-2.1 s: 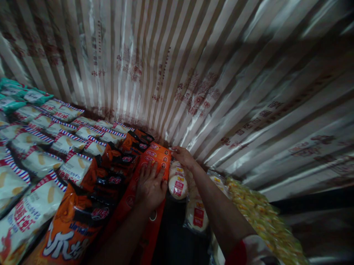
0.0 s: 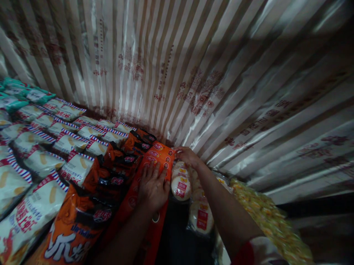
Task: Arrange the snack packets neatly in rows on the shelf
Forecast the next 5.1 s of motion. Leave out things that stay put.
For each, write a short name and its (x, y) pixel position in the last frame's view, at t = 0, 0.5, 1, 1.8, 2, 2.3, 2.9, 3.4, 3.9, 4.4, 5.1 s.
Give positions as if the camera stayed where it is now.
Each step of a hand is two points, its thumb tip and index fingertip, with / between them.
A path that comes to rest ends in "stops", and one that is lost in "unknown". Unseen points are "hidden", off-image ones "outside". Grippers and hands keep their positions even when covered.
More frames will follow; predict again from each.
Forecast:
long orange snack packet: (148, 197) (147, 197) (146, 199) (146, 203) (145, 203) (144, 204) (141, 207) (137, 213) (135, 221) (138, 218) (137, 218)
left hand: (168, 181)/(167, 167) (168, 180)/(167, 168) (164, 180)/(164, 167) (162, 178)/(162, 168) (161, 178)/(162, 167) (161, 178)/(162, 167) (163, 186)/(166, 174) (134, 251)/(139, 225) (133, 260)/(136, 231) (134, 262)/(135, 230) (134, 264)/(134, 233)
right hand: (174, 156)/(172, 153) (175, 154)/(172, 152) (171, 164)/(166, 160) (148, 236)/(152, 215) (140, 240)/(144, 216) (137, 241)/(141, 219) (139, 242)/(142, 217) (143, 241)/(142, 218) (149, 243)/(149, 221) (164, 246)/(166, 220) (162, 227)/(161, 206)

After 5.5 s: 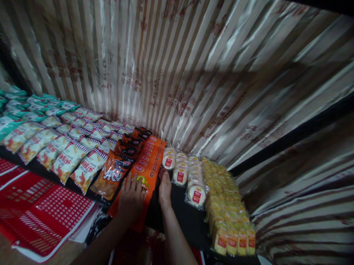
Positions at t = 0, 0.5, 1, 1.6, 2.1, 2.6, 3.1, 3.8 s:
left hand: (143, 189)/(141, 179) (149, 175)/(150, 167) (152, 173)/(150, 165) (148, 172)/(149, 164) (148, 173)/(148, 164) (155, 164)/(157, 157) (159, 160)/(161, 156) (164, 152)/(165, 150)
right hand: (166, 172)/(162, 168) (165, 169)/(161, 164) (164, 168)/(161, 165) (167, 186)/(164, 177) (157, 183)/(157, 175) (150, 185)/(152, 176) stops

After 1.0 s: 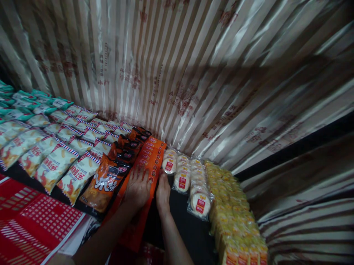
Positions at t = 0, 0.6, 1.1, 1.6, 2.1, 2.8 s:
left hand: (150, 179)/(149, 169) (147, 178)/(147, 168) (146, 179)/(147, 168) (155, 168)/(157, 160) (159, 163)/(160, 159) (164, 154)/(165, 152)
right hand: (164, 173)/(161, 169) (168, 194)/(165, 183) (157, 191)/(156, 181) (148, 193)/(151, 181) stops

